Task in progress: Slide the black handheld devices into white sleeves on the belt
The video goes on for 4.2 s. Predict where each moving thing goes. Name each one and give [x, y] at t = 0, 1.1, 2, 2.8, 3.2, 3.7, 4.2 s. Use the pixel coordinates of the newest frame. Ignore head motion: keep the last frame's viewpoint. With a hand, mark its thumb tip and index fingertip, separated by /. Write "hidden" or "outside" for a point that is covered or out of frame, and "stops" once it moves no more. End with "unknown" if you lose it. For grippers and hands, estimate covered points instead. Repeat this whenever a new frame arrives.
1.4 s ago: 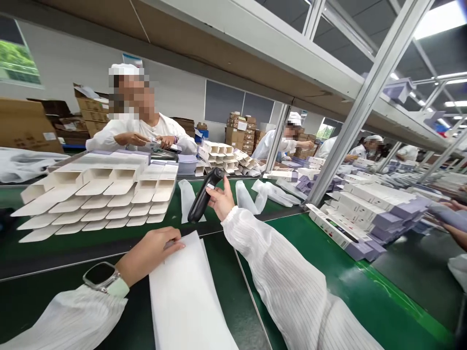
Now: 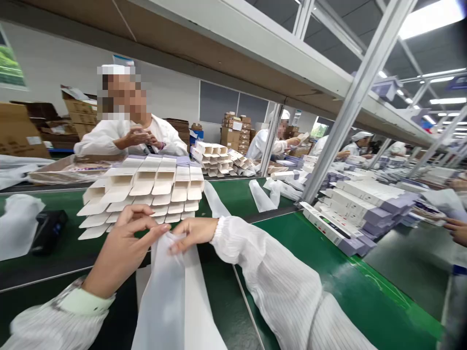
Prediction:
black handheld device: [48, 231] [48, 231] [48, 231] [48, 231] [164, 199] [175, 196] [185, 184]
white sleeve: [163, 297] [254, 197] [254, 197] [254, 197] [254, 197] hidden hidden
white sleeve: hidden [183, 311] [185, 297] [184, 291] [180, 273] [182, 307] [173, 263]
left hand: [168, 221]/[162, 229] [166, 253]/[164, 241] [187, 243]/[188, 239] [176, 237]/[173, 251] [181, 241]/[180, 247] [178, 229]/[177, 237] [179, 189]/[179, 195]

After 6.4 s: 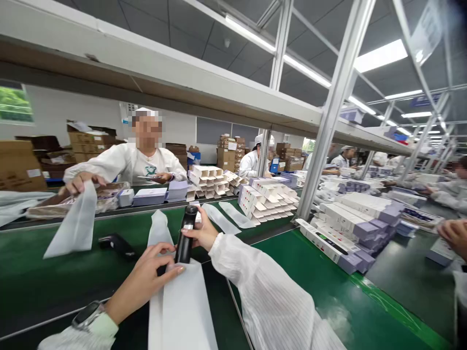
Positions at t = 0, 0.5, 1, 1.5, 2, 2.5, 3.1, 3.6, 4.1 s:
black handheld device: [118, 245] [118, 245] [118, 245] [118, 245] [176, 216] [155, 231] hidden hidden hidden
black handheld device: [22, 256] [22, 256] [22, 256] [22, 256] [22, 256] [22, 256] [22, 256] [22, 256] [153, 229]
white sleeve: [186, 306] [173, 281] [191, 235] [242, 214] stops
white sleeve: hidden hidden [178, 313] [169, 290] [172, 323] [160, 319] [169, 277] [203, 229] [234, 215]
left hand: [185, 265]/[173, 277] [174, 245]/[169, 255] [161, 240]/[163, 234] [177, 287]/[173, 283] [180, 272]/[174, 279] [181, 267]/[169, 277] [175, 230]/[178, 224] [170, 299]/[168, 288] [168, 288]/[166, 288]
right hand: [185, 230]/[195, 207] [182, 267]/[167, 254] [192, 208]/[187, 216] [179, 227]/[178, 218] [189, 216]/[205, 198] [180, 230]/[192, 206] [197, 211]/[197, 221] [210, 199]/[209, 200] [167, 235]/[162, 233]

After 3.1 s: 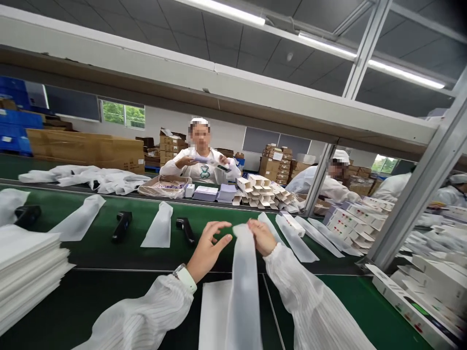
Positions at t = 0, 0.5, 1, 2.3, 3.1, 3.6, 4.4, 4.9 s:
black handheld device: [186, 230] [186, 230] [212, 228] hidden hidden hidden hidden hidden
black handheld device: [122, 226] [122, 226] [122, 226] [122, 226] [199, 229] [227, 217] [260, 244] [230, 253]
white sleeve: [244, 287] [255, 244] [359, 241] stops
white sleeve: hidden [227, 295] [228, 300] [223, 309] [357, 249] stops
white sleeve: hidden hidden hidden hidden [226, 312] [224, 315] [224, 346] [217, 340]
left hand: [230, 234]/[232, 229] [216, 299]/[214, 287] [214, 286]/[212, 286] [229, 236]/[225, 243] [217, 286]/[210, 292] [215, 277]/[213, 278] [219, 286]/[216, 293] [219, 286]/[214, 289]
right hand: [249, 221]/[246, 230] [256, 210]/[255, 211] [215, 234]/[211, 231] [230, 271]/[221, 267] [207, 233]/[206, 224] [224, 225]/[232, 210] [257, 229]/[268, 222] [234, 229]/[241, 219]

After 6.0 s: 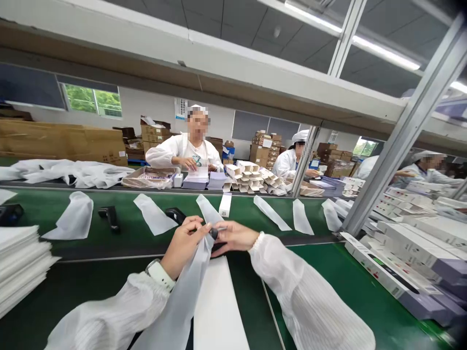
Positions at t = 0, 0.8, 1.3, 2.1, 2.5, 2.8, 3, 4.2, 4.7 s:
black handheld device: [176, 216] [176, 216] [197, 207] [216, 222] hidden hidden hidden hidden hidden
black handheld device: [109, 217] [109, 217] [109, 217] [109, 217] [109, 217] [109, 217] [109, 217] [254, 208] [271, 226]
white sleeve: [182, 292] [249, 218] [277, 216] [277, 216] [277, 216] [277, 216] [277, 216] hidden hidden
white sleeve: [217, 306] [217, 295] [211, 273] [218, 305] [234, 288] [231, 241] [249, 204] [287, 214] [287, 214]
left hand: [210, 226]/[204, 239] [212, 266]/[208, 266] [210, 259]/[208, 264] [213, 254]/[208, 260] [221, 231]/[212, 238] [216, 234]/[210, 219] [218, 259]/[213, 254] [209, 255]/[207, 254] unknown
right hand: [224, 236]/[214, 232] [262, 201]/[265, 200] [206, 221]/[204, 214] [218, 221]/[230, 197] [220, 226]/[212, 241] [232, 208]/[232, 211] [258, 186]/[255, 188] [229, 210]/[242, 199] [220, 224]/[233, 198]

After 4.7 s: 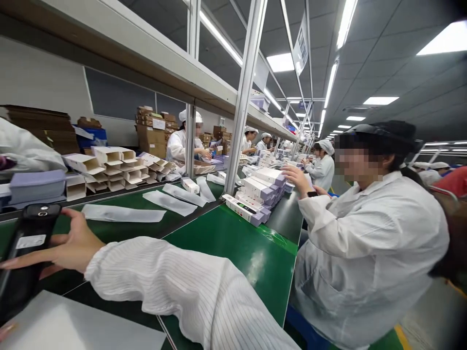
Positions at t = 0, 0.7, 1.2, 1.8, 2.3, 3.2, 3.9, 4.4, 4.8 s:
black handheld device: hidden hidden hidden hidden hidden [38, 229] outside outside hidden
white sleeve: outside outside outside outside outside [133, 203] stops
white sleeve: hidden hidden hidden hidden outside outside outside outside [25, 341]
right hand: [6, 278]/[55, 215] [18, 261]/[67, 222] [22, 242]/[66, 207] outside [7, 277]/[11, 286] [71, 235]/[80, 217] [25, 245]/[74, 201] outside/[3, 271] [10, 259]/[5, 283]

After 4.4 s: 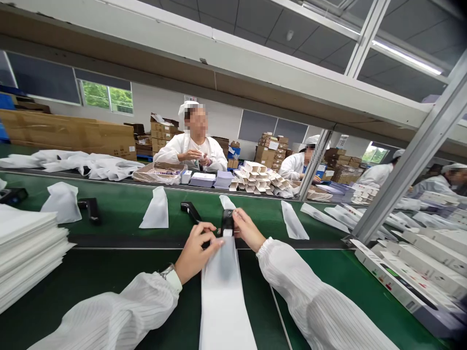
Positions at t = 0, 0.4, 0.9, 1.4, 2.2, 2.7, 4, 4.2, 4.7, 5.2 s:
black handheld device: [191, 211] [191, 211] [205, 205] [234, 204] [229, 221] hidden hidden hidden hidden hidden
black handheld device: [90, 209] [90, 209] [90, 209] [90, 209] [90, 209] [90, 209] [244, 207] [244, 216] [237, 221] hidden
white sleeve: [223, 287] [233, 259] [310, 216] stops
white sleeve: hidden hidden [217, 258] [223, 291] [222, 288] [214, 277] [269, 215] stops
white sleeve: hidden hidden hidden hidden hidden hidden [226, 306] [223, 304] [224, 295] [217, 291]
left hand: [220, 240]/[215, 249] [213, 224]/[216, 223] [213, 259]/[212, 256] [218, 250]/[218, 252] [220, 246]/[214, 255] [214, 216]/[214, 218] [224, 256]/[220, 258] [221, 254]/[221, 259] [221, 255]/[219, 262] [219, 235]/[217, 245]
right hand: [231, 217]/[229, 217] [236, 214]/[228, 223] [209, 212]/[211, 204] [234, 202]/[245, 189] [227, 214]/[233, 203] [225, 235]/[220, 235] [239, 209]/[250, 192] [239, 216]/[249, 196] [233, 220]/[243, 201] [226, 238]/[222, 244]

